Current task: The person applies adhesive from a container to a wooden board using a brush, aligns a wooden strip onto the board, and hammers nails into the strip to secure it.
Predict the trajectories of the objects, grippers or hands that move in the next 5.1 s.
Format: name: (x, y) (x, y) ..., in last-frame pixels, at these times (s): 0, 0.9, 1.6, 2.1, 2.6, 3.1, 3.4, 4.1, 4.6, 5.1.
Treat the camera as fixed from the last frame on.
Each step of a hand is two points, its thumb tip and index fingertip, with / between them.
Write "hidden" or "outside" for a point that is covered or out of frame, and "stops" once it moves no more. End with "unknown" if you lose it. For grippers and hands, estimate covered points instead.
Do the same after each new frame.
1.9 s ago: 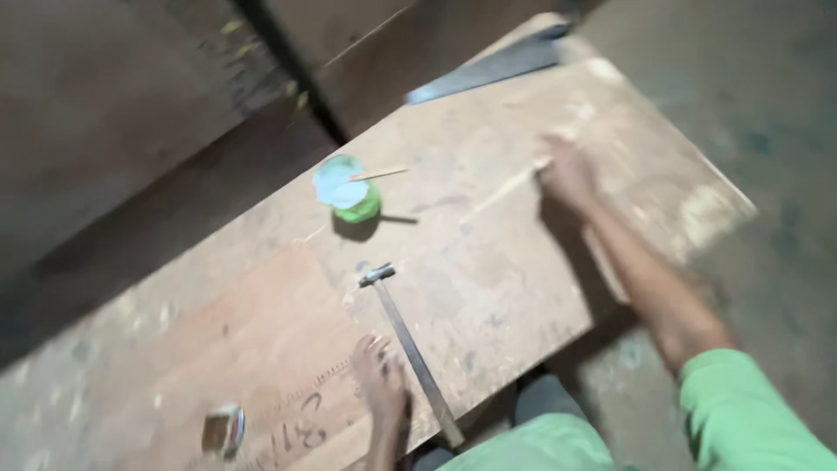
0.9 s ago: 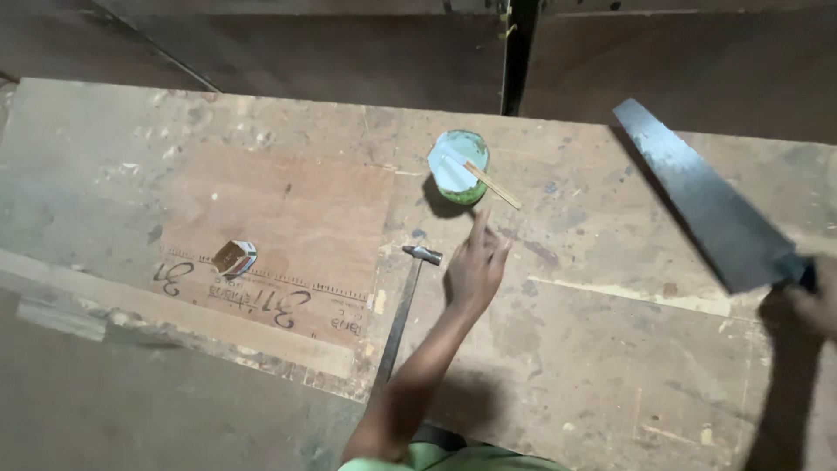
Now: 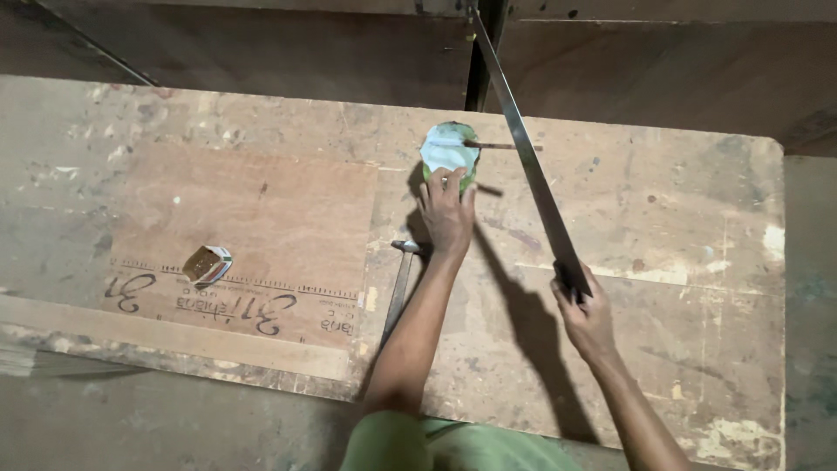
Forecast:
hand saw with black handle: (536, 177) (549, 188) (557, 222) (556, 217) (577, 264) (513, 188) (499, 157) (533, 210) (502, 170) (526, 157)
green plastic glue container: (450, 154) (497, 153) (485, 147) (484, 147) (480, 148) (479, 151) (482, 147) (478, 151) (482, 151) (476, 156)
left hand: (471, 189)/(460, 172) (496, 187)/(496, 173) (480, 174)/(480, 163) (480, 172)/(478, 163) (473, 166)/(468, 159) (470, 178)/(467, 165) (467, 176)/(466, 168) (472, 178)/(470, 166) (465, 182)/(469, 171) (474, 177)/(468, 162)
right hand: (556, 284)/(562, 266) (564, 267)/(557, 242) (568, 299)/(557, 276) (568, 294)/(561, 268) (589, 344)/(578, 320) (530, 262)/(524, 237) (512, 227)/(504, 222) (548, 284)/(541, 265) (516, 241)/(511, 224) (528, 253)/(525, 242)

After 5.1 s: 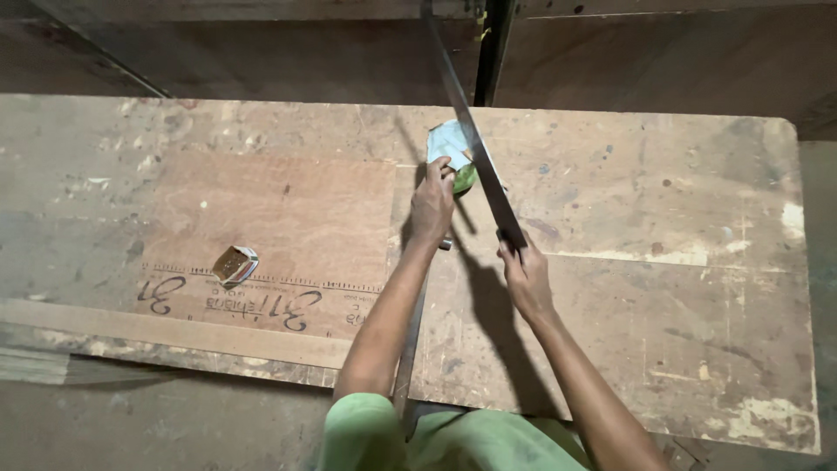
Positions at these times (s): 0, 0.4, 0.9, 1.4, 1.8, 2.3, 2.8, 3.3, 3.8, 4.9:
hand saw with black handle: (479, 154) (499, 216) (481, 198) (493, 230) (497, 234) (494, 228) (500, 251) (505, 276) (493, 256) (530, 211)
green plastic glue container: (452, 154) (473, 158) (480, 165) (474, 162) (474, 163) (480, 168) (479, 170) (484, 178) (477, 175) (487, 176)
left hand: (452, 175)/(446, 160) (466, 185)/(465, 176) (457, 190)/(464, 179) (464, 186)/(463, 176) (461, 181)/(461, 170) (463, 188)/(462, 179) (466, 191)/(466, 183) (467, 192)/(463, 182) (468, 193)/(465, 187) (474, 193)/(474, 188)
right hand: (504, 245)/(502, 234) (526, 294)/(524, 271) (511, 281)/(509, 253) (517, 310)/(516, 285) (522, 311)/(521, 285) (525, 315)/(524, 288) (534, 348)/(531, 316) (531, 364)/(529, 335) (529, 346)/(526, 319) (538, 299)/(529, 308)

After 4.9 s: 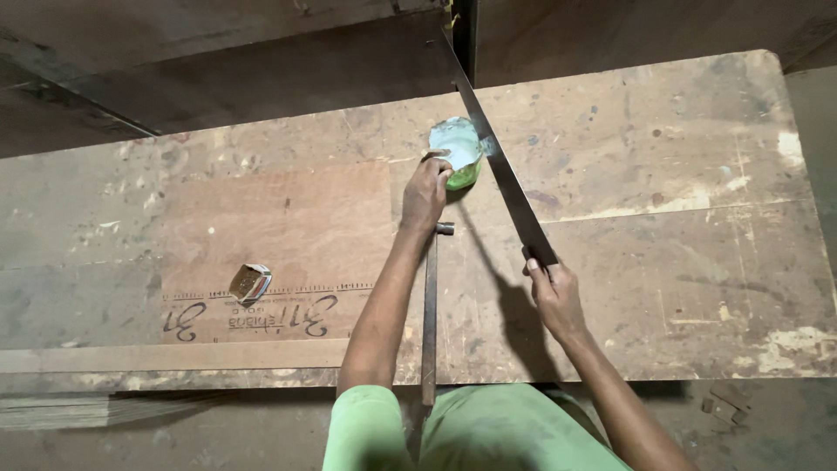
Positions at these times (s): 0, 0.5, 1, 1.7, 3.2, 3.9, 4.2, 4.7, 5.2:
hand saw with black handle: (505, 177) (482, 202) (467, 189) (466, 191) (471, 190) (470, 203) (483, 225) (475, 211) (492, 237)
green plastic glue container: (456, 152) (453, 149) (456, 154) (455, 155) (447, 161) (441, 161) (439, 160) (452, 163) (455, 164)
left hand: (447, 171)/(446, 167) (447, 174)/(446, 166) (447, 179)/(446, 167) (445, 178)/(444, 169) (448, 187)/(443, 174) (428, 181)/(427, 168) (436, 180)/(433, 173) (444, 187)/(439, 170) (446, 186)/(444, 179)
right hand: (531, 262)/(525, 272) (514, 278)/(511, 267) (503, 261)/(499, 235) (504, 264)/(501, 237) (512, 262)/(508, 247) (524, 287)/(517, 260) (535, 302)/(528, 274) (523, 289)/(515, 259) (539, 311)/(531, 281)

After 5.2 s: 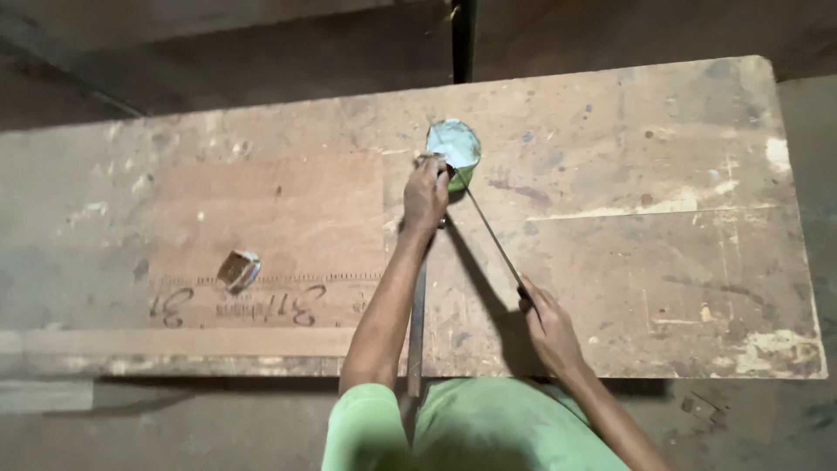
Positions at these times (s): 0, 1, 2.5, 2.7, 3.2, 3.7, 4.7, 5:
hand saw with black handle: (488, 228) (478, 193) (483, 205) (484, 227) (471, 230) (442, 173) (469, 202) (461, 197)
green plastic glue container: (454, 153) (470, 161) (442, 159) (445, 162) (436, 164) (447, 163) (448, 156) (445, 149)
left hand: (444, 175)/(442, 167) (460, 183)/(457, 177) (432, 171)/(429, 167) (431, 173)/(429, 166) (422, 171)/(422, 161) (432, 179)/(433, 173) stops
right hand: (531, 302)/(524, 272) (515, 268)/(514, 249) (538, 286)/(533, 260) (538, 302)/(529, 272) (519, 299)/(508, 270) (487, 240)/(479, 214) (497, 284)/(497, 269) (483, 282)/(484, 266)

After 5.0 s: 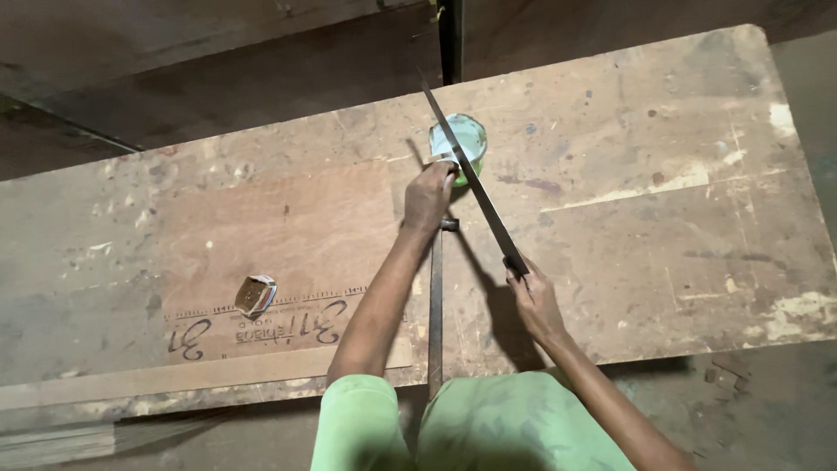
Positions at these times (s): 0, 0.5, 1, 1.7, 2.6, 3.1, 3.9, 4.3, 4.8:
hand saw with black handle: (480, 194) (477, 195) (459, 191) (452, 161) (485, 209) (599, 146) (620, 130) stops
green plastic glue container: (459, 148) (455, 151) (454, 155) (457, 149) (468, 147) (473, 142) (470, 144) (475, 139) (476, 135)
left hand: (454, 177)/(453, 167) (448, 178)/(447, 169) (440, 178)/(441, 171) (443, 176)/(446, 170) (452, 168)/(454, 164) (468, 178)/(468, 156) stops
right hand: (512, 275)/(511, 259) (508, 271)/(504, 250) (501, 261)/(494, 231) (495, 244)/(489, 214) (533, 293)/(521, 264) (616, 207)/(626, 177) (488, 174)/(493, 167) (500, 172)/(500, 162) (497, 158)/(492, 167)

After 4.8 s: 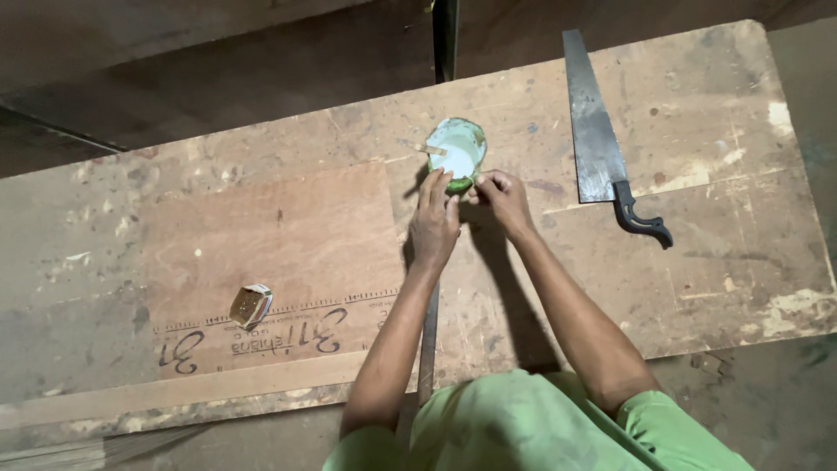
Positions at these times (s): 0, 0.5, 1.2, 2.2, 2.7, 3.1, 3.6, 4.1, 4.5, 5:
green plastic glue container: (456, 154) (452, 156) (448, 155) (473, 155) stops
left hand: (455, 201)/(448, 174) (456, 197)/(455, 178) (456, 195)/(449, 181) (487, 184)/(479, 175) (487, 180)/(482, 178) (493, 184)/(483, 171) (481, 188)/(468, 166) (475, 183)/(467, 174) (474, 185)/(468, 176) (476, 185)/(451, 161)
right hand: (478, 177)/(473, 186) (479, 183)/(476, 182) (462, 169)/(480, 152) (499, 177)/(497, 163) (502, 177)/(503, 164) (506, 176)/(506, 163) (501, 180)/(496, 155) (495, 188)/(481, 165) (504, 199)/(490, 178) (498, 170)/(511, 165)

